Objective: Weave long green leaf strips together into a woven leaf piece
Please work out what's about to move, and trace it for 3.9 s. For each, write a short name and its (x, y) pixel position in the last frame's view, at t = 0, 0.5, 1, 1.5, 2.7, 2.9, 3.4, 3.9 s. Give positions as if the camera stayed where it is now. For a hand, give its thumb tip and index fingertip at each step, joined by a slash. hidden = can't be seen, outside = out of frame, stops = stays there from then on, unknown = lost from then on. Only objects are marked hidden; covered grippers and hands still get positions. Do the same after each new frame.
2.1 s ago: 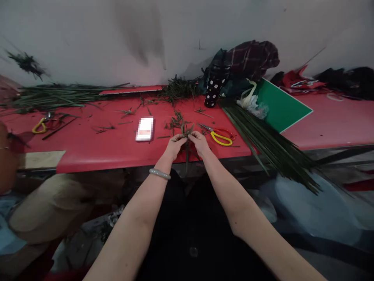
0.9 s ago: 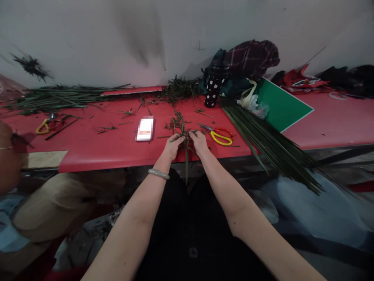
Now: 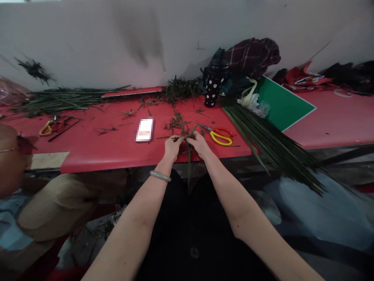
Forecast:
scissors with yellow and red handles: (217, 135) (217, 135) (217, 135) (217, 135) (217, 135) (217, 135) (216, 135) (232, 139)
right hand: (186, 139)/(187, 135) (188, 136)/(190, 137) (189, 137)/(190, 137) (189, 135)/(189, 136) (190, 136)/(192, 137) (195, 135)/(196, 136) (222, 141)/(224, 136) (223, 141)/(222, 133)

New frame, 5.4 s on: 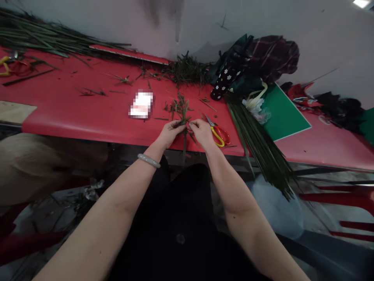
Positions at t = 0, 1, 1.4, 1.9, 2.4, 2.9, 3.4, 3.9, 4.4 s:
woven green leaf piece: (185, 123) (184, 122) (186, 123) (191, 126) (191, 126) (191, 129) (192, 124) (194, 129) (188, 125)
left hand: (187, 127)/(185, 123) (186, 125)/(184, 123) (188, 126)/(186, 125) (190, 130)/(190, 134) (190, 131)/(190, 132) (192, 133)/(191, 129) (189, 129)/(188, 127) (188, 130)/(189, 129) (190, 131)/(189, 130)
right hand: (189, 124)/(187, 125) (190, 135)/(187, 135) (189, 133)/(187, 133) (195, 132)/(192, 131) (194, 131)/(194, 125) (194, 132)/(193, 126) (196, 126)/(195, 124) (202, 126)/(203, 127) (203, 125)/(204, 121)

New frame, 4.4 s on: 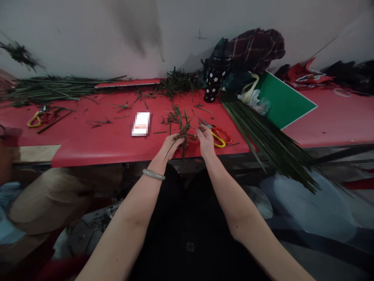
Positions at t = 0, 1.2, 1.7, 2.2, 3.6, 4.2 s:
woven green leaf piece: (184, 133) (177, 131) (176, 130) (176, 130) (178, 131) (183, 133)
left hand: (186, 139)/(186, 138) (179, 135)/(180, 132) (179, 133)/(178, 132) (177, 133)/(176, 130) (177, 133)/(176, 128) (185, 139)/(184, 136)
right hand: (198, 130)/(199, 127) (184, 145)/(183, 145) (184, 146)/(181, 143) (185, 153)/(182, 149) (186, 160)/(184, 158) (186, 132)/(186, 131)

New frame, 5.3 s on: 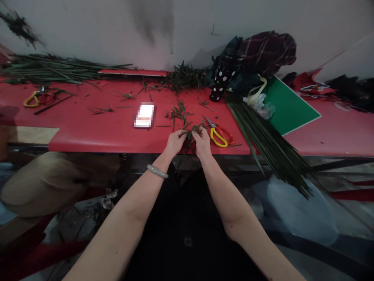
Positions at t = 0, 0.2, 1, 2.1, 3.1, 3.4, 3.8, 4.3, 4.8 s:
right hand: (193, 131)/(194, 128) (190, 134)/(190, 130) (191, 135)/(191, 133) (192, 132)/(191, 132) (195, 132)/(195, 134) (192, 132)/(192, 132) (190, 133)/(189, 131) (187, 136)/(185, 133) (188, 135)/(185, 133)

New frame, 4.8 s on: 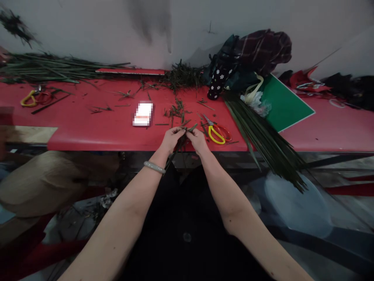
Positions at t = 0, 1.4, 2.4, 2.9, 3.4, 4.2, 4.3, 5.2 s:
woven green leaf piece: (185, 131) (194, 132) (184, 127) (188, 132) stops
left hand: (185, 131)/(183, 133) (188, 130)/(188, 133) (185, 127)/(183, 125) (191, 135)/(191, 131) (188, 133)/(189, 131) (188, 132)/(188, 129) (188, 132)/(187, 129) (190, 134)/(187, 133)
right hand: (186, 133)/(183, 130) (200, 125)/(200, 125) (186, 135)/(186, 132) (191, 128)/(192, 130) (191, 129)/(192, 130) (192, 131)/(192, 129) (191, 131)/(191, 130) (191, 130)/(189, 130)

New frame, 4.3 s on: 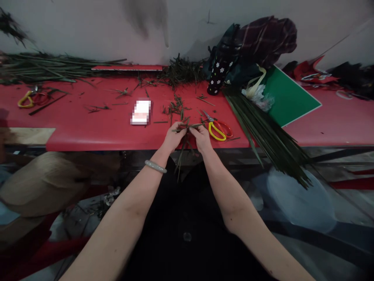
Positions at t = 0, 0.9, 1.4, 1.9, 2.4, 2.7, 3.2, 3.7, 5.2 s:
right hand: (190, 128)/(190, 127) (190, 127)/(188, 127) (190, 129)/(188, 127) (190, 128)/(189, 127) (190, 127)/(189, 128) (190, 127)/(188, 128) (194, 142)/(191, 141) (181, 150)/(181, 153) (186, 153)/(186, 157)

